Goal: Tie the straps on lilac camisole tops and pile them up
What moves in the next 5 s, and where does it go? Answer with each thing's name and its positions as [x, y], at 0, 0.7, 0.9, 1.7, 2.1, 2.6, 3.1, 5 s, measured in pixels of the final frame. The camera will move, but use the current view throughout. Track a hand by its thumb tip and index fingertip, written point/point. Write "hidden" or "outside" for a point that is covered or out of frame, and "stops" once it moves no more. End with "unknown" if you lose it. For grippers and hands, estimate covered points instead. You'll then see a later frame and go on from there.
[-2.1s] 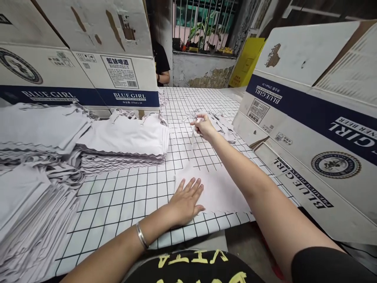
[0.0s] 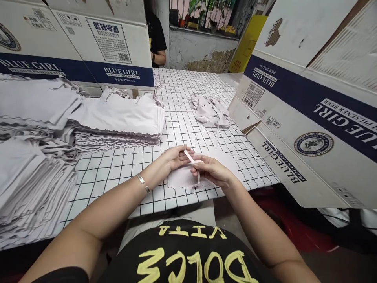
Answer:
left hand: [189, 147]/[189, 148] [188, 147]/[186, 152] [191, 160]/[188, 157] [194, 160]/[191, 162] [194, 160]/[191, 163] [194, 159]/[190, 163] [194, 159]/[190, 162] [187, 195]/[191, 185]
right hand: [194, 166]/[193, 162] [209, 153]/[210, 153] [206, 129]/[208, 129] [196, 156]/[201, 157] stops

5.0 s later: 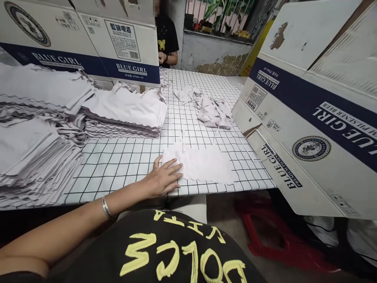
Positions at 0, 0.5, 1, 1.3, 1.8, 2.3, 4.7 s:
left hand: [177, 185]/[183, 177] [219, 132]/[213, 133] [226, 117]/[228, 118] [228, 104]/[228, 102] [237, 109]/[236, 109] [240, 127]/[248, 125] [217, 140]/[216, 138]

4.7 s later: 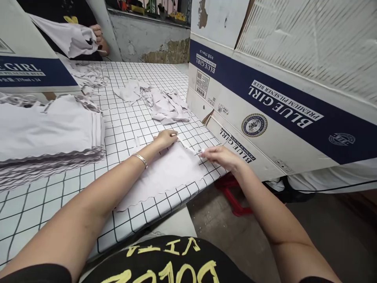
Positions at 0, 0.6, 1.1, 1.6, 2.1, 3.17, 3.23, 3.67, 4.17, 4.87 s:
lilac camisole top: [165, 173] [171, 171] [168, 174] [167, 175] [166, 176] [159, 171] [166, 173] [118, 123] [9, 124] [32, 123]
left hand: [176, 138]/[175, 136] [175, 159]/[172, 160] [175, 159]/[174, 162] [176, 159]/[173, 162] [174, 164]/[175, 158] [126, 190]/[119, 196] [128, 190]/[121, 196] outside unknown
right hand: [202, 154]/[202, 154] [183, 133]/[186, 133] [177, 154]/[178, 156] [176, 155]/[178, 157] [172, 154]/[175, 152] [194, 165]/[202, 168] [197, 165]/[205, 168] [169, 98]/[171, 94] [79, 118]/[82, 117] [29, 133]/[36, 111]

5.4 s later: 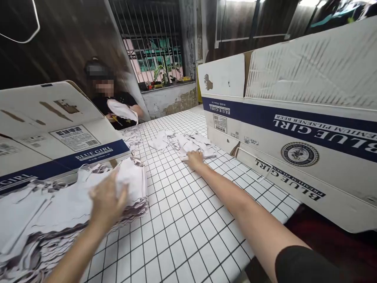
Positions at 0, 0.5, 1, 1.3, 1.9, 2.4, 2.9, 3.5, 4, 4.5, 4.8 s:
lilac camisole top: [193, 149] [223, 220] [214, 211] [221, 203] [218, 209] [226, 198] [209, 193] [211, 227] [204, 210] [210, 242] [219, 256]
left hand: [125, 185]/[119, 168] [205, 213]/[207, 205] [187, 204]/[186, 198] [198, 221]/[197, 223] [217, 232]/[216, 225] [210, 233]/[209, 229] [170, 218]/[173, 219] [185, 233]/[185, 236] [155, 218]/[164, 199] [176, 275]/[176, 275] [173, 257]/[184, 257]
right hand: [182, 161]/[185, 155] [229, 206]/[231, 215] [234, 192]/[236, 183] [241, 188]/[242, 187] [219, 196]/[220, 195] [240, 159]/[239, 160] [249, 163]/[251, 160] [209, 210]/[205, 203] [246, 190]/[248, 187] [267, 250]/[256, 239] [258, 240]/[251, 238]

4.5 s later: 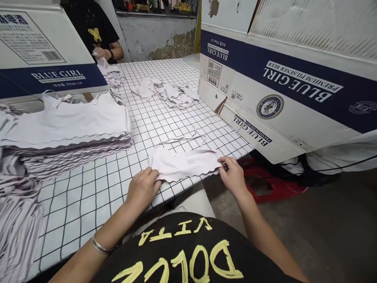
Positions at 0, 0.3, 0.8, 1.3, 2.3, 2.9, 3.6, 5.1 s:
lilac camisole top: [186, 163] [190, 166] [184, 187] [190, 206] [191, 96] [180, 134] [177, 151] [152, 98]
left hand: [158, 178]/[158, 179] [157, 163]/[165, 167] [167, 166]/[173, 165] unknown
right hand: [222, 167]/[218, 162] [219, 159]/[215, 159] [201, 150]/[198, 181] [223, 145]/[203, 157] [289, 70]/[276, 76] [219, 133]/[219, 136] [183, 136]/[184, 137] [150, 144]/[147, 133]

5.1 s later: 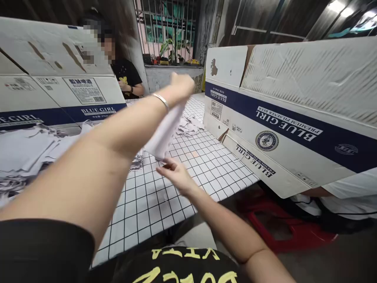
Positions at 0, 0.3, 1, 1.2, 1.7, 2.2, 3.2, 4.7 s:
lilac camisole top: [165, 132] [193, 177] [191, 174] [190, 174] [187, 173] [189, 106] [186, 190] [186, 188]
right hand: [159, 169]/[157, 159] [161, 200]/[161, 198] [161, 199]/[161, 196] [192, 208]/[193, 210] [210, 170]/[215, 171] [221, 101]/[222, 103] [165, 165]/[169, 162] [174, 203]/[175, 207]

